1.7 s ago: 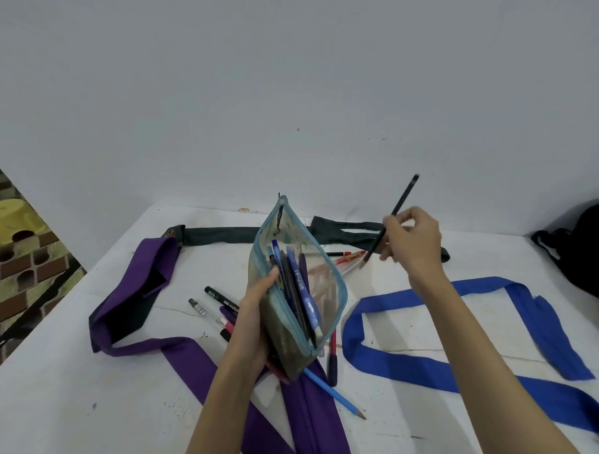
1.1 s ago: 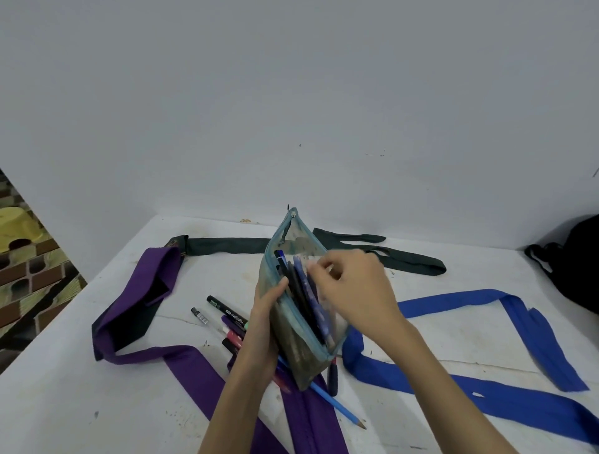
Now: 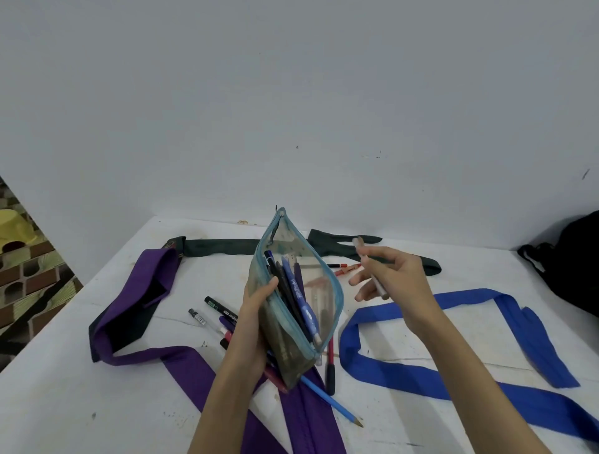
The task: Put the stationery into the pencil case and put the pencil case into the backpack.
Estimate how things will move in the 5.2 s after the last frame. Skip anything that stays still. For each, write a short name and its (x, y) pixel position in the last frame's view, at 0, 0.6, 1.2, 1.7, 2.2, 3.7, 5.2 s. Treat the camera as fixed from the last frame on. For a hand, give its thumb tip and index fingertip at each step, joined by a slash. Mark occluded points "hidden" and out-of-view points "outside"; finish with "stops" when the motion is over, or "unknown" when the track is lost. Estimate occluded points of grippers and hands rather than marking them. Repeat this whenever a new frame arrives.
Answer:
translucent pencil case with blue zipper: (294, 301) (312, 307) (290, 303) (298, 303) (297, 306) (291, 302) (305, 316)
pale beige pen: (372, 269) (309, 287) (290, 286) (294, 283) (295, 283) (287, 281) hidden
red-orange pen: (335, 274) hidden hidden (378, 214) (294, 300) hidden hidden
pink and purple pen with dark cap: (330, 346) (330, 346) (330, 346) (330, 346) (330, 346) (325, 234) (305, 279)
left hand: (280, 281)/(283, 272) (300, 287)/(299, 273) (279, 280)/(295, 278) (292, 291)/(309, 291) (296, 290)/(301, 281) (287, 290)/(304, 290) (284, 276)/(296, 271)
right hand: (363, 259)/(358, 248) (325, 252)/(316, 261) (333, 280)/(327, 272) (381, 197)/(398, 181) (316, 239)/(317, 228) (320, 235)/(325, 242) (299, 285)/(320, 297)

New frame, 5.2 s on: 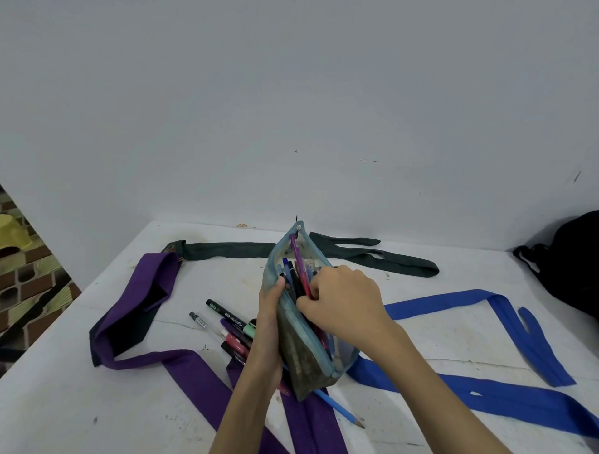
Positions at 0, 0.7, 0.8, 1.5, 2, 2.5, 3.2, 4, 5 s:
translucent pencil case with blue zipper: (305, 318) (262, 300) (251, 300) (261, 304) (268, 303) (266, 304) (266, 301) (299, 314) (286, 341)
pink and purple pen with dark cap: (305, 281) (268, 285) (256, 284) (264, 283) (268, 284) (264, 284) (258, 283) (308, 302) (303, 340)
dark green pencil: (318, 267) (318, 267) (318, 267) (307, 221) (277, 246) (246, 271) (233, 270) hidden hidden
small black sharpener: hidden (299, 245) (299, 245) (299, 245) (299, 245) (299, 245) (296, 250) (280, 251) (266, 280)
clear pen with black grip: hidden (323, 305) (323, 305) (323, 305) (323, 305) (323, 305) (323, 305) hidden (396, 242)
left hand: (284, 278)/(296, 274) (259, 285)/(272, 284) (248, 286)/(259, 283) (255, 290)/(266, 283) (260, 288)/(266, 279) (260, 289)/(263, 282) (252, 286)/(255, 281) (291, 292)/(286, 279) (286, 327)/(271, 303)
right hand: (299, 287)/(320, 298) (344, 249)/(335, 245) (331, 268)/(319, 252) (327, 240)/(325, 240) (305, 255)/(306, 261) (307, 217)/(299, 220) (302, 250)/(297, 246) (283, 261)/(285, 252) (379, 236)/(383, 245)

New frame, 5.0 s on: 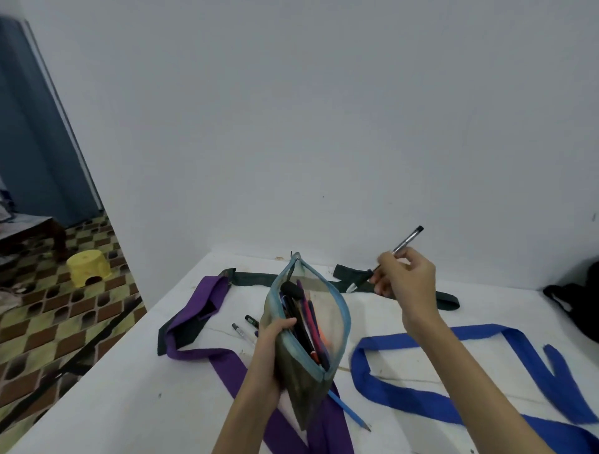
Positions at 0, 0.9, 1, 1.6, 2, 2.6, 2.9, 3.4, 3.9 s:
translucent pencil case with blue zipper: (305, 339) (281, 396) (270, 406) (301, 394) (318, 383) (317, 373) (259, 361) (267, 355) (314, 352)
pink and purple pen with dark cap: (311, 323) (287, 374) (278, 384) (305, 373) (325, 332) (320, 352) (266, 340) (272, 337) (317, 333)
small black sharpener: (292, 290) (270, 338) (260, 348) (283, 335) (307, 320) (302, 321) (248, 318) (254, 314) (300, 308)
clear pen with black grip: (386, 259) (297, 389) (288, 402) (319, 398) (324, 387) (331, 372) (275, 357) (282, 351) (328, 350)
blue pencil: (344, 407) (330, 371) (325, 381) (354, 303) (320, 344) (309, 353) (255, 346) (264, 339) (310, 339)
clear pen: (330, 342) (330, 342) (330, 342) (330, 342) (330, 342) (330, 342) (330, 342) (333, 349) (338, 299)
left hand: (303, 321)/(296, 313) (273, 384)/(285, 368) (264, 395)/(277, 377) (296, 382)/(301, 371) (316, 356)/(326, 352) (302, 347)/(315, 343) (254, 341)/(269, 338) (264, 351)/(273, 338) (305, 349)/(313, 336)
right hand: (380, 258)/(382, 265) (325, 380)/(341, 387) (323, 385)/(336, 385) (337, 318)/(341, 312) (308, 365)/(336, 379) (344, 281)/(351, 308) (331, 325)/(344, 332) (326, 342)/(334, 338) (328, 303)/(327, 248)

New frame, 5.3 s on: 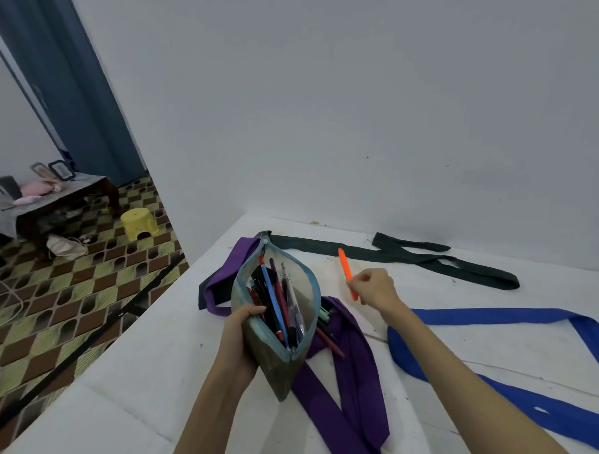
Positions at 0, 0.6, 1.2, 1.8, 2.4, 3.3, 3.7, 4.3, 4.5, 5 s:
translucent pencil case with blue zipper: (276, 316) (328, 317) (253, 315) (266, 317) (302, 315) (325, 317) (262, 316) (246, 321) (244, 317) (239, 311)
blue pencil: (274, 301) (321, 283) (249, 299) (263, 302) (299, 299) (317, 281) (254, 283) (240, 295) (240, 295) (233, 284)
clear pen: (292, 301) (350, 314) (270, 301) (283, 301) (318, 299) (342, 301) (280, 298) (264, 304) (264, 304) (257, 294)
orange highlighter: (348, 274) (329, 284) (252, 285) (265, 288) (301, 286) (326, 281) (263, 285) (246, 292) (245, 288) (238, 282)
pink and purple pens: hidden hidden (305, 315) (326, 336) (374, 221) (323, 309) (260, 312) (239, 314) (236, 307) (229, 298)
black marker with mint cap: (323, 314) (323, 314) (323, 314) (323, 314) (323, 314) (323, 314) (323, 314) (314, 268) (303, 292) (337, 276)
left hand: (273, 314)/(278, 298) (321, 307)/(332, 299) (248, 304)/(256, 292) (263, 312)/(266, 298) (296, 304)/(297, 302) (315, 294)/(328, 293) (256, 296)/(269, 291) (247, 306)/(250, 296) (246, 302)/(249, 292) (236, 293)/(242, 289)
right hand: (351, 284)/(351, 291) (323, 291)/(333, 295) (306, 315)/(320, 318) (322, 337)/(328, 328) (367, 224)/(369, 222) (339, 260)/(340, 270) (327, 296)/(330, 297) (321, 278)/(326, 279) (304, 302)/(313, 305) (327, 280)/(332, 286)

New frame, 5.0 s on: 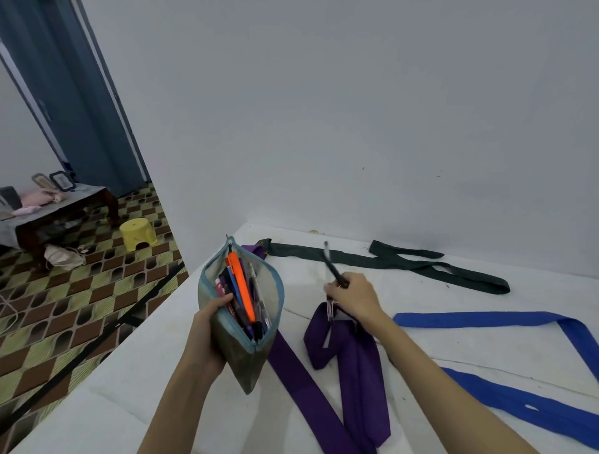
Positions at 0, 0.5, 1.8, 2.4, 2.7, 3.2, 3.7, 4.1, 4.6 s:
translucent pencil case with blue zipper: (241, 314) (341, 308) (377, 322) (407, 334) (437, 381) (464, 411) (482, 394) (522, 365) (513, 354)
blue pencil: (236, 288) (335, 277) hidden hidden hidden hidden hidden hidden hidden
clear pen: (258, 298) (357, 296) hidden hidden hidden hidden hidden hidden hidden
orange highlighter: (241, 286) (342, 278) (381, 284) (423, 309) (460, 368) (511, 422) (549, 399) (582, 379) (559, 354)
pink and purple pens: (232, 301) (328, 288) (363, 296) (408, 333) (431, 354) (476, 391) hidden hidden hidden
black marker with mint cap: (335, 271) (389, 243) (385, 288) (426, 322) (465, 376) (525, 446) (522, 393) (553, 352) (579, 344)
white pen with black cap: (330, 295) (387, 279) (400, 294) hidden hidden hidden hidden hidden hidden
left hand: (239, 296)/(244, 293) (342, 289)/(345, 287) (367, 287)/(383, 291) (425, 308)/(414, 304) (427, 360)/(434, 362) (462, 391)/(462, 356) (408, 343)/(418, 368) (444, 321)/(436, 321) (437, 305)/(446, 294)
right hand: (326, 285)/(331, 291) (376, 270)/(386, 279) (395, 248)/(395, 238) (461, 291)/(440, 289) (505, 334)/(494, 340) (548, 344)/(555, 359) (565, 363)/(587, 380) outside (588, 337)/(586, 335)

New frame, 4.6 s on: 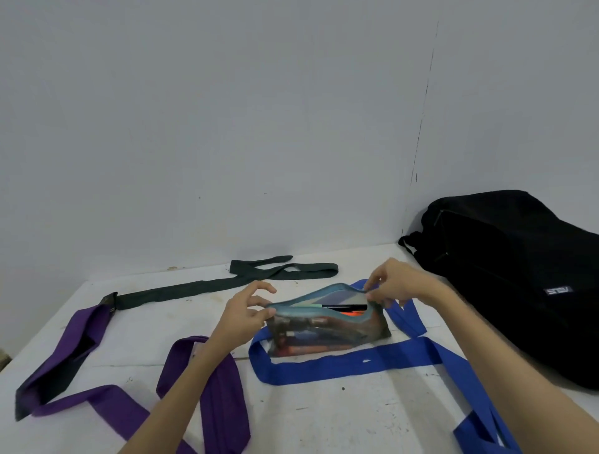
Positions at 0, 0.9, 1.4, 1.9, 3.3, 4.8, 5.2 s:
translucent pencil case with blue zipper: (328, 326) (331, 325) (341, 328) (349, 332) (339, 332) (413, 274) (486, 261)
orange highlighter: (352, 314) (333, 324) (361, 325) (357, 325) hidden hidden hidden
black marker with mint cap: (337, 307) (316, 313) hidden hidden hidden hidden hidden
black backpack: (515, 276) (515, 276) (515, 276) (515, 276) (515, 276) (591, 290) outside
left hand: (272, 307)/(275, 296) (387, 288)/(385, 301) (345, 299)/(338, 312) (313, 300)/(303, 308) (256, 345)/(262, 334) (413, 245)/(422, 262) (484, 232)/(495, 248)
right hand: (364, 295)/(366, 293) (383, 304)/(386, 299) (387, 300)/(393, 298) (351, 305)/(347, 288) (330, 306)/(335, 311) (495, 259)/(514, 232) (543, 238)/(541, 237)

